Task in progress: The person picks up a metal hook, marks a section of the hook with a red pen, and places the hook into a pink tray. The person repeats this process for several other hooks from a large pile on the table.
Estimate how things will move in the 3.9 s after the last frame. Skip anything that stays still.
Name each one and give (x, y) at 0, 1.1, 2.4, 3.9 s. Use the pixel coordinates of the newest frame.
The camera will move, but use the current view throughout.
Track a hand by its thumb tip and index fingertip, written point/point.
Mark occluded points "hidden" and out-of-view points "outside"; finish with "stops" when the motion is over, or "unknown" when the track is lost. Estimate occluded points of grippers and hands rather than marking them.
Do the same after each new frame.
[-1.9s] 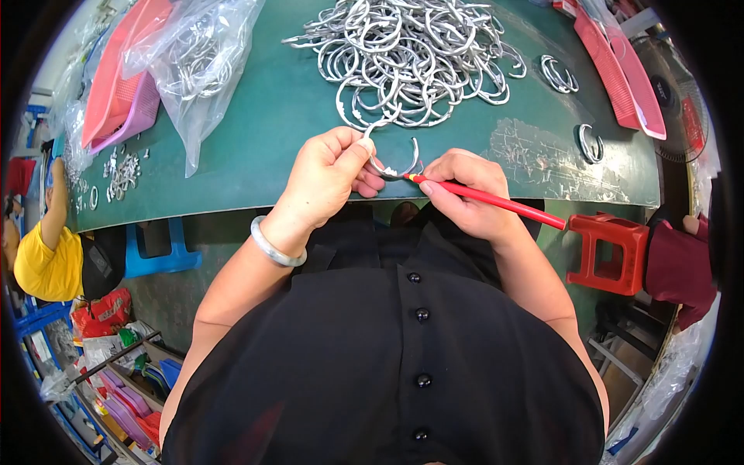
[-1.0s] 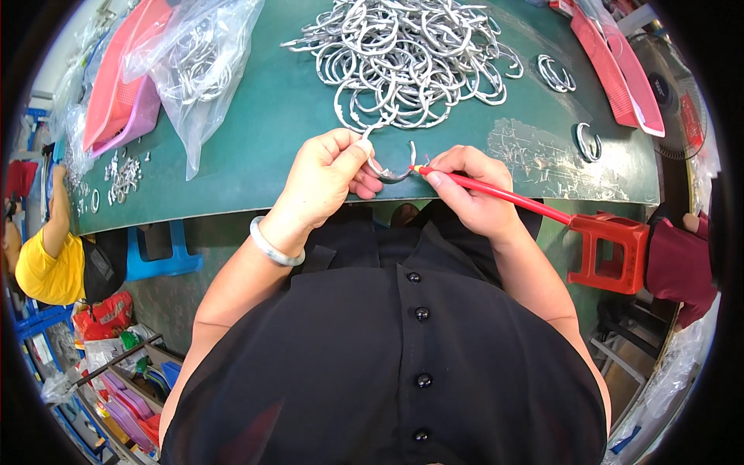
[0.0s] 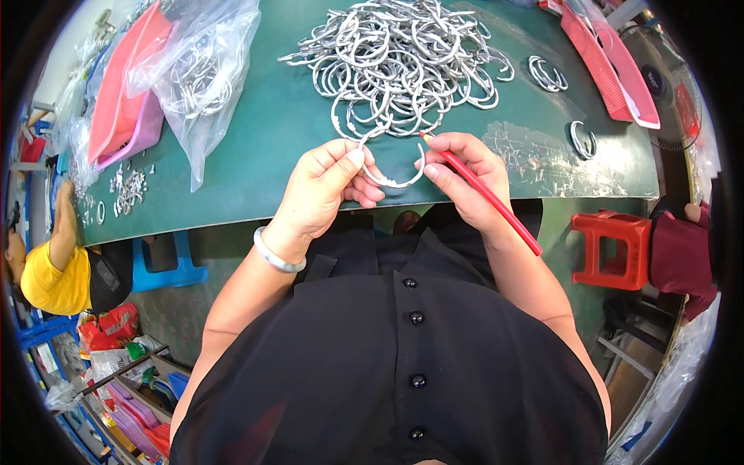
red pen: (484, 192) (468, 222) (470, 206) (469, 198)
silver C-shaped metal hook: (392, 180) (382, 171) (395, 160) (321, 162)
left hand: (358, 148)/(369, 163) (361, 157)/(378, 146) (363, 161)/(371, 138) (342, 132)/(359, 140)

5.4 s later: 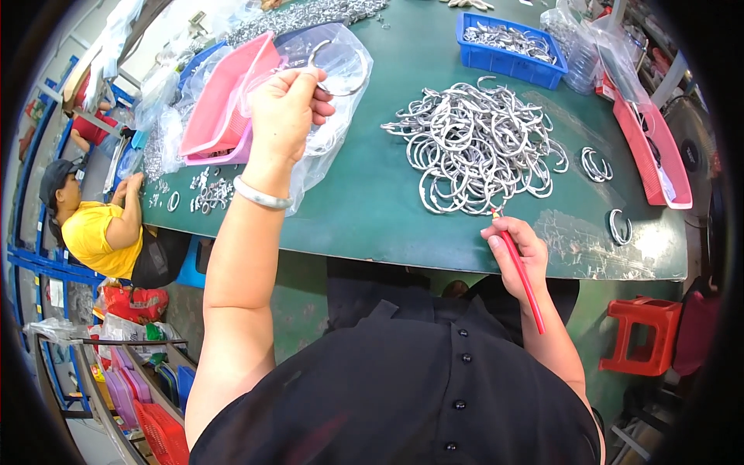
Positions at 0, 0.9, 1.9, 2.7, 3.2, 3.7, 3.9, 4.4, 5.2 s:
red pen: (521, 271) (500, 277) (508, 277) (530, 260) (545, 253) (564, 255) (557, 254) (549, 261) (518, 278)
silver C-shaped metal hook: (337, 81) (577, 173) (603, 170) hidden hidden hidden hidden hidden hidden
silver C-shaped metal hook: hidden hidden hidden (507, 135) (515, 146) (493, 201) (487, 227) (479, 233) (476, 225)
left hand: (313, 69)/(324, 76) (569, 150)/(565, 158) (482, 133)/(480, 125) (492, 141)/(493, 135) (515, 121)/(516, 125) (484, 167)/(490, 151) (476, 188)/(483, 171) (458, 199)/(471, 199) (451, 209)/(462, 194)
right hand: (494, 238)/(495, 224) (474, 248)/(479, 235) (475, 251)/(480, 236) (497, 230)/(493, 217) (526, 216)/(513, 206) (551, 211)/(541, 198) (525, 212)/(527, 196) (506, 223)/(519, 202) (498, 241)/(509, 224)

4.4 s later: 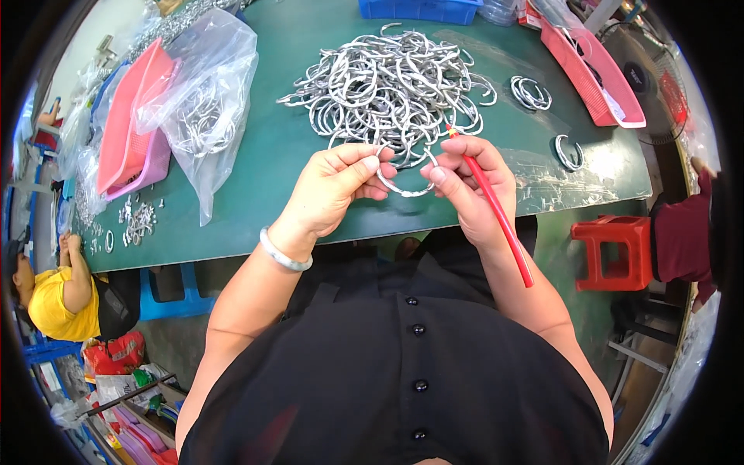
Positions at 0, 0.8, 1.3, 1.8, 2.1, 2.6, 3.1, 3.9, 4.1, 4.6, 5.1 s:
red pen: (494, 205) (461, 230) (465, 223) (476, 220) (474, 217) (471, 215) (464, 226) (461, 215) (466, 215) (458, 218) (458, 218)
silver C-shaped metal hook: (406, 189) (398, 182) (417, 182) (403, 195) (401, 195) (399, 194) (400, 194) (336, 186) (250, 108) hidden hidden
left hand: (373, 158)/(389, 154) (365, 171)/(374, 151) (378, 188)/(388, 173) (369, 163)/(376, 159) (369, 160)/(375, 159) (370, 161)/(373, 159) (369, 164)/(378, 158) (356, 155)/(368, 154) (253, 87)/(260, 78) (161, 59)/(151, 53) (323, 80)/(313, 86)
right hand: (434, 172)/(444, 146) (429, 194)/(436, 172) (438, 190)/(443, 169) (434, 182)/(434, 164) (432, 180)/(431, 163) (429, 179)/(429, 164) (426, 187)/(430, 165) (429, 184)/(430, 166) (435, 184)/(434, 168) (427, 187)/(428, 171) (428, 188)/(426, 172)

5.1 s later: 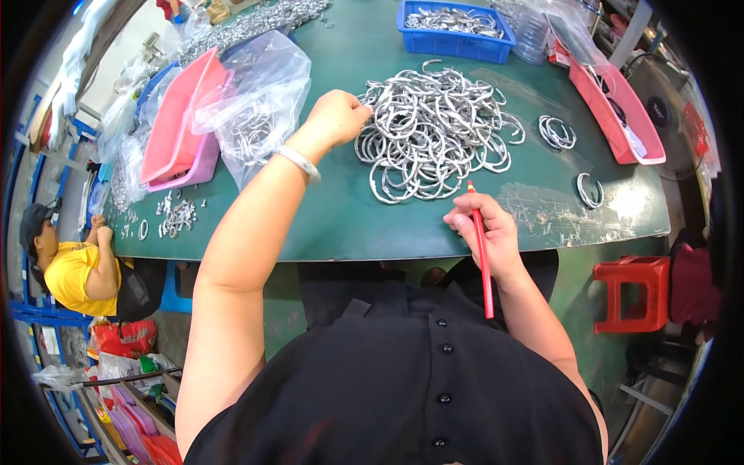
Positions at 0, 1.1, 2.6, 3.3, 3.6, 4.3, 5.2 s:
red pen: (482, 248) (482, 250) (480, 252) (504, 237) (511, 236) (498, 252) (507, 259)
silver C-shaped metal hook: hidden hidden (353, 146) (424, 220) (432, 226) (429, 234) hidden
left hand: (371, 109)/(361, 114) (387, 101)/(387, 105) (343, 147)/(350, 151) (402, 207)/(405, 215) (403, 202)/(414, 218) (408, 208)/(413, 225) unknown
right hand: (457, 218)/(457, 203) (458, 218)/(458, 205) (453, 222)/(456, 207) (468, 201)/(462, 186) (466, 205)/(465, 190) (467, 212)/(462, 193) (458, 249)/(468, 249)

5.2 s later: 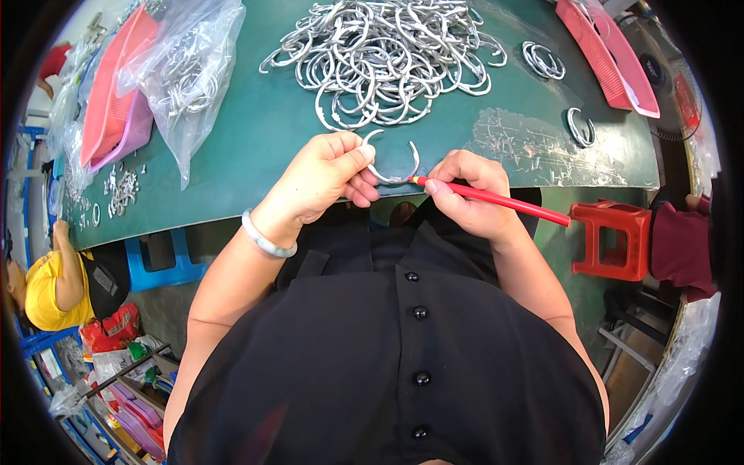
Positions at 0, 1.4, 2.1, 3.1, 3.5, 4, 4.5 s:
red pen: (491, 198) (500, 181) (493, 186) (470, 182) (470, 186) (478, 183) (497, 170)
right hand: (430, 185)/(442, 186) (449, 159)/(446, 154) (434, 158)/(440, 133) (412, 175)/(417, 174) (413, 181)/(419, 180) (426, 172)/(428, 175) (447, 148)/(445, 127)

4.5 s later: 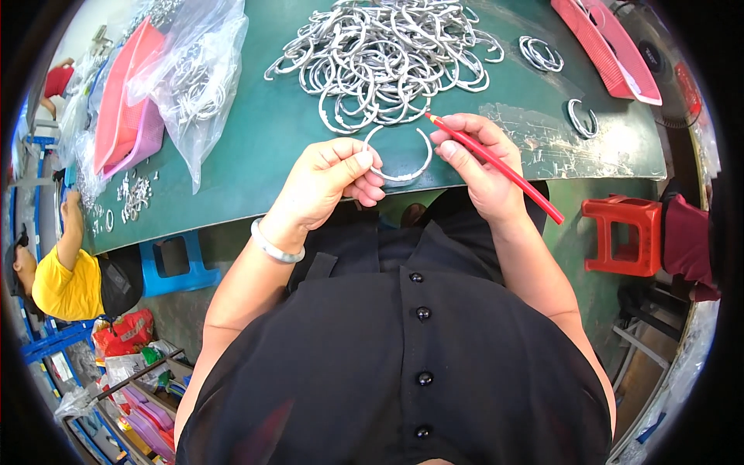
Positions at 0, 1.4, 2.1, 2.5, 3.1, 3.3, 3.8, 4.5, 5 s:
red pen: (498, 164) (490, 196) (474, 186) (553, 56) (445, 43) (438, 35) (469, 39) (461, 43) (459, 50)
silver C-shaped metal hook: (398, 173) (336, 175) (413, 128) (540, 55) hidden hidden hidden hidden hidden
left hand: (367, 151)/(376, 166) (362, 134)/(377, 139) (388, 131)/(397, 129) (360, 141)/(370, 130) (366, 146)/(376, 134) (367, 147)/(379, 134) stops
right hand: (447, 144)/(445, 124) (447, 168)/(446, 143) (443, 137)/(450, 121) (560, 53)/(563, 45) (440, 24)/(457, 18) (443, 20)/(449, 9) (461, 12)/(471, 9) (465, 15)/(476, 17) (465, 20)/(474, 23)

